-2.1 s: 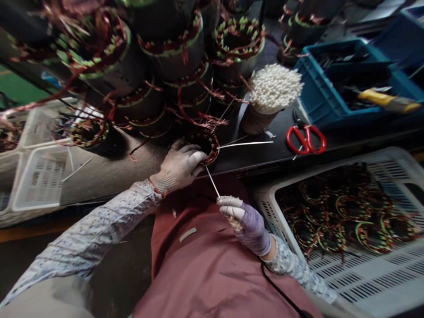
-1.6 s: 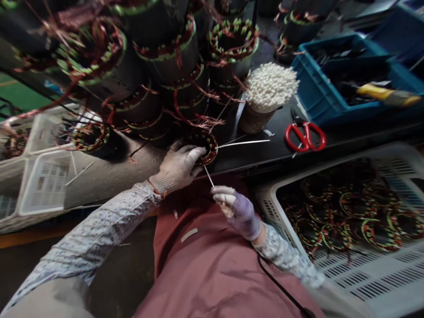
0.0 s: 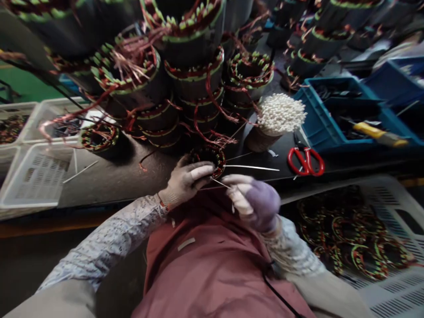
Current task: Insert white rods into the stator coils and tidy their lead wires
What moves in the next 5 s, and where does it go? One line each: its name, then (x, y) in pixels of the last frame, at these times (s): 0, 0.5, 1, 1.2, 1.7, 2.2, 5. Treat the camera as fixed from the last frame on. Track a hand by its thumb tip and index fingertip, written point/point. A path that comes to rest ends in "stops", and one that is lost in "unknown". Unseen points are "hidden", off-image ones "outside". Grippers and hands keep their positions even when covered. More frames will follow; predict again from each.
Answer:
red-handled scissors: (304, 158) (305, 158) (296, 194) (242, 212) (242, 207) (243, 199) (299, 157)
wound stator with copper leads: (207, 163) (211, 164) (199, 172) (198, 173) (200, 173) (196, 172) hidden
wound stator with copper leads: (132, 75) (132, 75) (132, 75) (132, 75) (132, 75) (132, 75) (197, 169)
thin white rod: (221, 183) (225, 193) (225, 193) (225, 193) hidden hidden hidden
left hand: (210, 180)/(214, 173) (205, 188)/(210, 164) (201, 195)/(203, 181) (201, 194)/(203, 180) (201, 195)/(202, 180) (200, 204)/(207, 179) (205, 191)/(208, 174)
right hand: (232, 196)/(229, 203) (321, 144)/(311, 143) (286, 188)/(290, 177) (238, 217)/(233, 198) (237, 203)/(233, 186) (238, 192)/(234, 177) (291, 122)/(288, 115)

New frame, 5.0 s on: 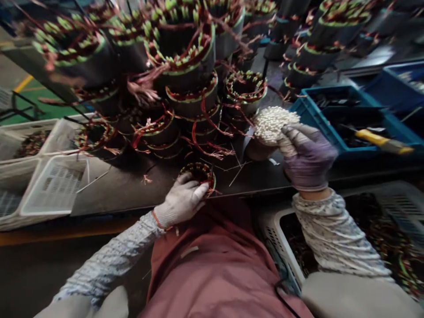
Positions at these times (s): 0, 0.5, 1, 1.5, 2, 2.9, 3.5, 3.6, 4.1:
wound stator with copper leads: (197, 179) (202, 178) (199, 179) (200, 179) (204, 186) (201, 175) (203, 173) stops
thin white rod: hidden hidden hidden (227, 203) (224, 202) (220, 200) (219, 208) (218, 206) (210, 190)
left hand: (204, 200)/(208, 184) (198, 180)/(212, 157) (204, 163)/(213, 160) (202, 196)/(206, 186) (230, 183)/(231, 184) (204, 194)/(207, 174) (203, 193)/(209, 172) (202, 193)/(208, 170) (208, 187)/(211, 182)
right hand: (282, 137)/(280, 130) (238, 196)/(238, 190) (212, 194)/(213, 194) (244, 211)/(244, 207) (221, 216)/(213, 214) (241, 240)/(230, 237) (235, 238)/(227, 235) (230, 229)/(222, 226) (215, 201)/(214, 202)

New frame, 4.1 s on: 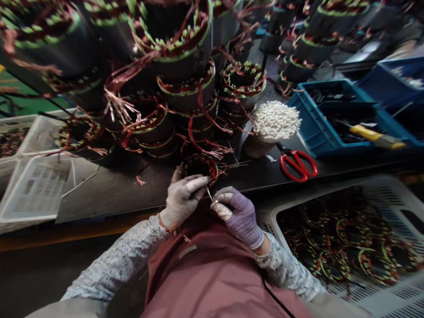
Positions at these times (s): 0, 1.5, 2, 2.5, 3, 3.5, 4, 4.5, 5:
wound stator with copper leads: (199, 170) (204, 172) (200, 171) (204, 175) (205, 177) (207, 176) (207, 174) stops
thin white rod: (209, 193) hidden (232, 189) (249, 179) stops
thin white rod: hidden hidden hidden hidden (237, 201) (215, 212) (211, 197) (207, 184) (208, 197)
left hand: (206, 187)/(209, 182) (204, 198)/(208, 178) (184, 178)/(195, 182) (194, 189)/(202, 182) (201, 193)/(207, 186) (207, 193)/(211, 183) (205, 189)/(208, 173) (205, 189)/(206, 170) (204, 190)/(213, 188)

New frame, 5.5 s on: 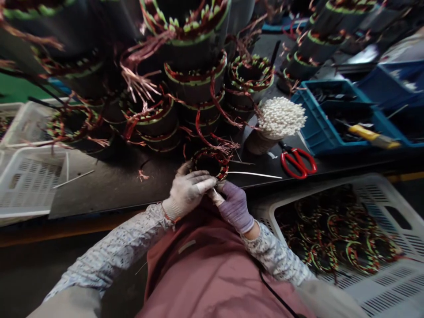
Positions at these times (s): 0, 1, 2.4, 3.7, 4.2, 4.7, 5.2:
wound stator with copper leads: (209, 166) (208, 167) (211, 168) (210, 165) (205, 165) (202, 171) (203, 171)
thin white rod: (214, 189) hidden (218, 183) (214, 164) (254, 151) (243, 164) (243, 164)
left hand: (209, 184)/(216, 184) (208, 187)/(215, 185) (208, 186)/(216, 188) (212, 182)/(219, 172) (198, 180)/(211, 173) (196, 191)/(207, 179) (195, 186)/(206, 181)
right hand: (211, 192)/(210, 194) (221, 165)/(210, 171) (226, 188)/(223, 177) (262, 150)/(264, 126) (218, 172)/(215, 174) (267, 129)/(267, 129) (336, 110)/(303, 108)

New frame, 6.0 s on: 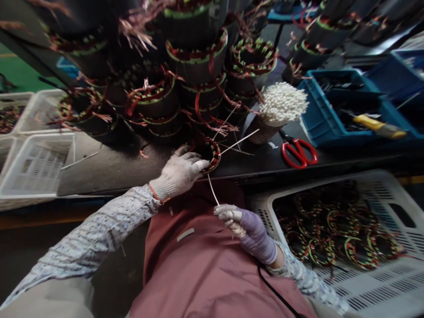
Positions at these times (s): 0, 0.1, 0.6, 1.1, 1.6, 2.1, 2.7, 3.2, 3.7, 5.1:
red-handled scissors: (297, 150) (297, 150) (297, 150) (297, 150) (297, 150) (297, 150) (297, 150) (297, 150) (297, 150) (239, 188)
thin white rod: (213, 190) (213, 189) (215, 188) (211, 177) (208, 175) (207, 174) (206, 174) (205, 178) (218, 192) hidden
left hand: (202, 172)/(209, 163) (203, 172)/(209, 164) (201, 171)/(210, 159) (201, 170)/(209, 159) (203, 168)/(210, 168) (202, 169)/(210, 168) (202, 168)/(210, 168) (202, 166)/(208, 161) (204, 175)/(211, 166) (191, 182)/(198, 170)
right hand: (229, 224)/(220, 220) (229, 219)/(220, 215) (240, 204)/(230, 203) (222, 192)/(215, 189) (209, 184)/(207, 184) (205, 174)/(203, 175) (205, 176)/(205, 180) (209, 193)/(215, 195) (282, 125)/(258, 137) (237, 182)/(232, 168)

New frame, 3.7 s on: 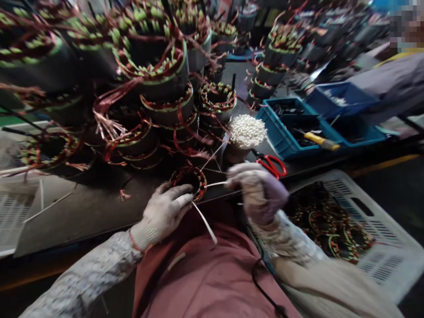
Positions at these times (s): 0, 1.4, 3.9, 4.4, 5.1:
red-handled scissors: (270, 165) (224, 211) (268, 167) (268, 167) hidden
wound stator with copper leads: (132, 140) (132, 140) (105, 173) (178, 190) (180, 185)
left hand: (189, 206)/(195, 195) (177, 213)/(183, 200) (109, 190)/(94, 155) (177, 213)/(180, 199) (171, 215)/(179, 201)
right hand: (246, 163)/(230, 169) (222, 205)/(216, 191) (227, 199)/(222, 191) (189, 198)/(183, 197) (250, 153)/(255, 147)

